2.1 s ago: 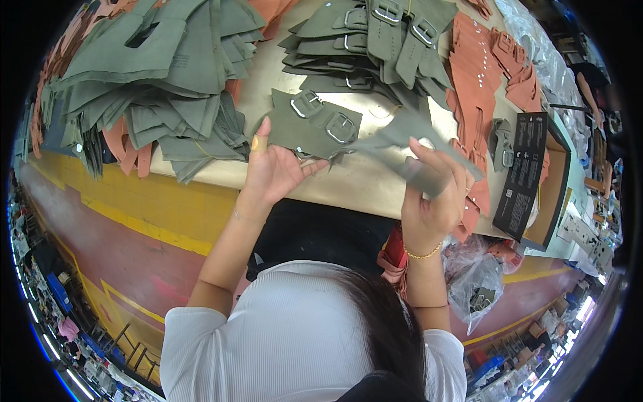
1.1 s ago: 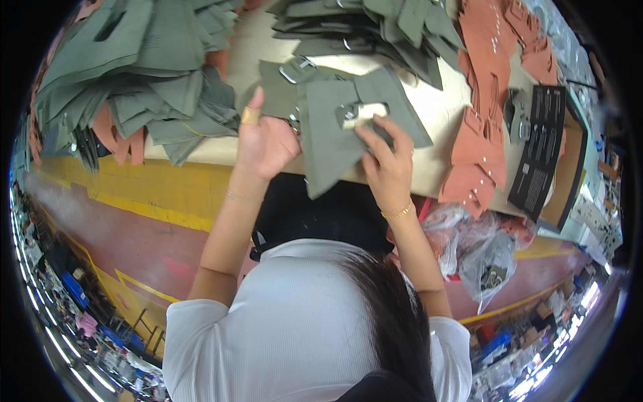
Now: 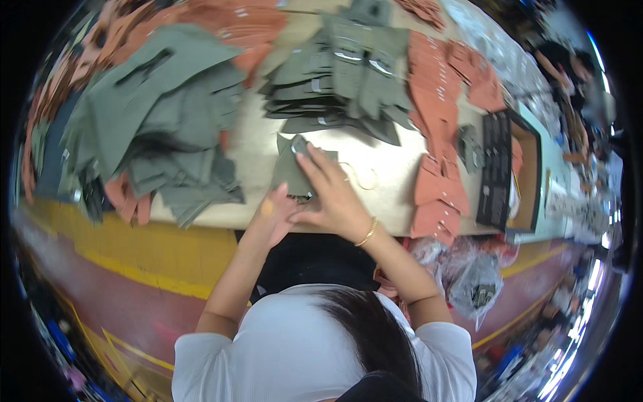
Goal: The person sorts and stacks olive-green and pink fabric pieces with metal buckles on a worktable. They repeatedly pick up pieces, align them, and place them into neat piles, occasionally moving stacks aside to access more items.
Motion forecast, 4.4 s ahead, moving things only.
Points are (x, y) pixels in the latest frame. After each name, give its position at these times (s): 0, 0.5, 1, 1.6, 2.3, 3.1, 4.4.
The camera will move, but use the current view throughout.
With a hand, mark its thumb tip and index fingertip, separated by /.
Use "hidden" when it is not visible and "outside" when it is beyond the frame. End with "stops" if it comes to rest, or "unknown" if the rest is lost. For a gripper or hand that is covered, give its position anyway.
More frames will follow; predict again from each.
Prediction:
olive-green double-buckle piece: (299, 167) (452, 138) (471, 146) stops
olive-green notched fabric piece: hidden hidden hidden (462, 276) (490, 293) (367, 206) (453, 141)
bunch of olive-green fabric pieces: (483, 293) (483, 293) (483, 293) (483, 293) (483, 293) (483, 293) (459, 294)
left hand: (280, 180)/(302, 162) (360, 253)/(377, 200) (366, 218)/(362, 199) (394, 226)/(377, 207) (409, 258)/(400, 245) (398, 211)/(388, 195) (428, 163)/(416, 134)
right hand: (293, 205)/(300, 150) (484, 161)/(483, 142) (487, 266)/(488, 262) (470, 291)/(476, 293) (504, 304)/(506, 292) (461, 240)/(461, 225) (443, 289)/(454, 288)

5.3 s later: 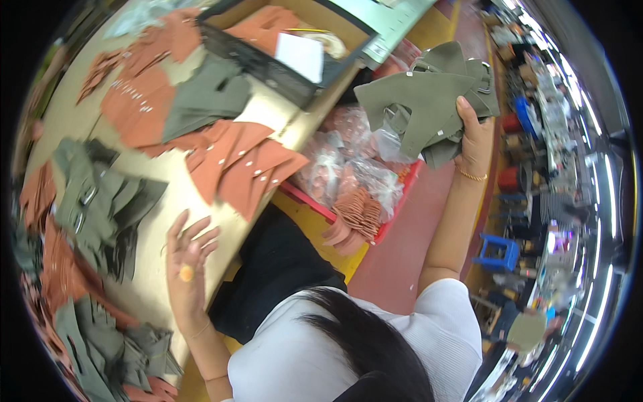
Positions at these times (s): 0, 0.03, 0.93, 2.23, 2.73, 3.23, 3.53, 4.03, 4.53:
bunch of olive-green fabric pieces: (430, 103) (419, 98) (142, 304) (141, 298) (139, 299) (135, 304) (136, 301) (138, 303) (142, 297)
olive-green buckled strap piece: hidden hidden (183, 239) (145, 158) (154, 117) stops
olive-green notched fabric piece: hidden hidden (152, 332) (155, 325) (160, 322) (120, 297) (180, 88) (107, 213) (107, 213)
olive-green piece with perforated straps: hidden hidden hidden (165, 267) (162, 254) (172, 284) (174, 281) (169, 288) (174, 280)
left hand: (193, 242)/(189, 211) (194, 247)/(192, 216) (138, 311)/(139, 285) (145, 310)/(145, 284) (156, 305)/(156, 282) (158, 305)/(157, 282) (158, 304)/(159, 282) (162, 302)/(163, 280) (165, 300)/(164, 283)
right hand: (460, 101)/(464, 90) (451, 93)/(455, 79) (205, 233)/(184, 208) (193, 139)/(159, 142) (179, 268)/(169, 247) (170, 215)/(165, 191) (217, 50)/(242, 17) (208, 312)/(159, 290) (217, 294)/(168, 257)

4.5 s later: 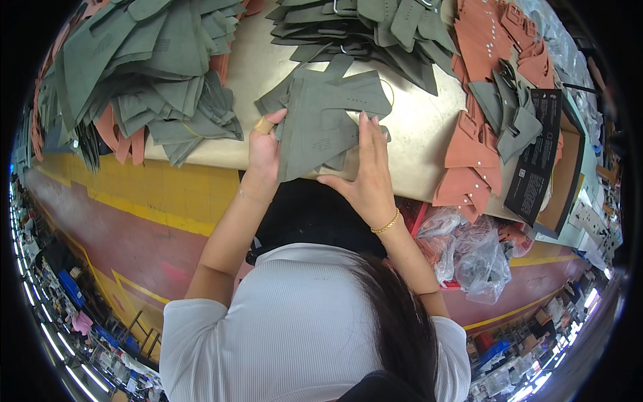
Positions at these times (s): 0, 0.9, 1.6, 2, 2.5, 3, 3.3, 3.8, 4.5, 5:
bunch of olive-green fabric pieces: (301, 92) (336, 106) (335, 111) (333, 111) (333, 112) (335, 113) (333, 113) (335, 113) (333, 110) (335, 104)
olive-green piece with perforated straps: (320, 121) outside (305, 240) (284, 263) (261, 277) (243, 282) (237, 283) (247, 284) outside (137, 40)
left hand: (278, 111)/(299, 103) (298, 107)/(327, 100) (298, 106)/(322, 104) (290, 104)/(322, 98) (292, 103)/(322, 99) (297, 105)/(319, 103) (296, 103)/(321, 98) (295, 104)/(324, 99) (296, 104)/(325, 98) (276, 124)/(303, 113)

